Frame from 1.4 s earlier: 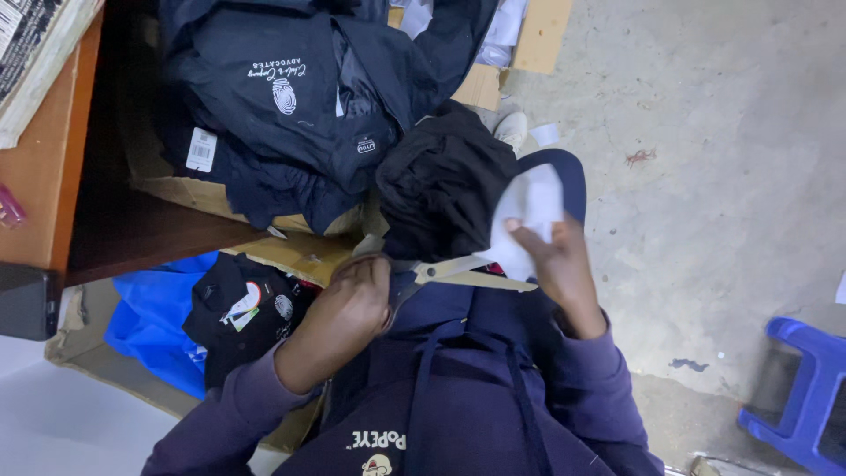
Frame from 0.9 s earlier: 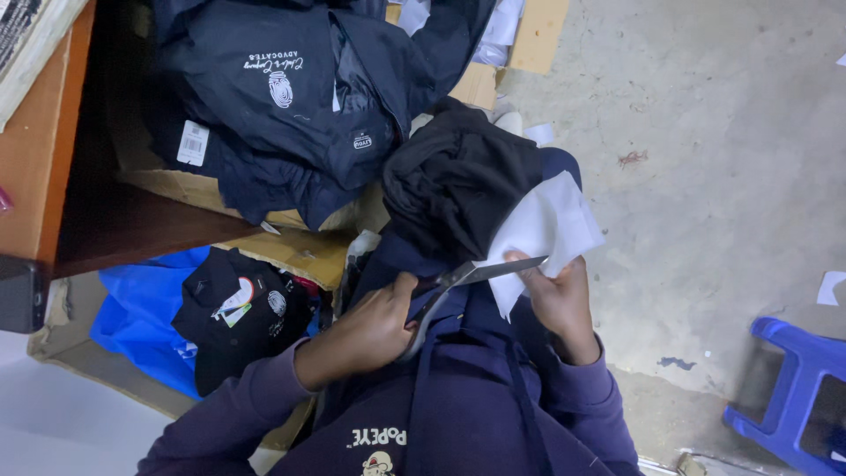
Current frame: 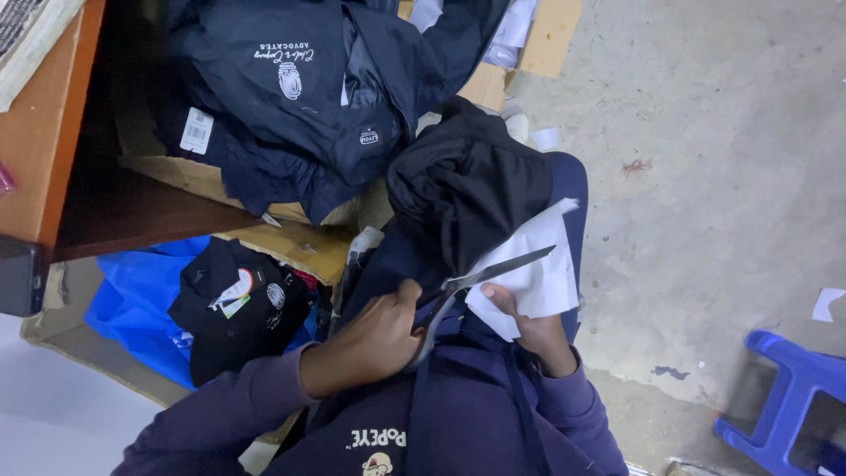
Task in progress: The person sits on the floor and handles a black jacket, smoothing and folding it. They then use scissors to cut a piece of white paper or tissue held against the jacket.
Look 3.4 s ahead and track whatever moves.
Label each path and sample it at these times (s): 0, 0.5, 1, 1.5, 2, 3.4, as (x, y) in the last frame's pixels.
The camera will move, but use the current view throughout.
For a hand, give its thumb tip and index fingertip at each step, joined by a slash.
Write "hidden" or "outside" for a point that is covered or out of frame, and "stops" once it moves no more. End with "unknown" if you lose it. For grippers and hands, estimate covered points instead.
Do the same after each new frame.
large metal scissors: (453, 284) (461, 279) (442, 270) (429, 286) (452, 288) (445, 293)
white backing paper: (531, 268) (530, 273) (559, 257) (550, 265) (563, 254) (561, 287)
left hand: (430, 336)/(417, 317) (440, 326)/(430, 309) (391, 304)/(385, 290) (376, 312)/(377, 293) (405, 340)/(408, 302) (393, 319)/(395, 291)
right hand: (489, 296)/(490, 287) (478, 290)/(480, 287) (607, 248)/(556, 249) (546, 288)/(547, 257) (538, 269)/(541, 262) (568, 284)/(566, 268)

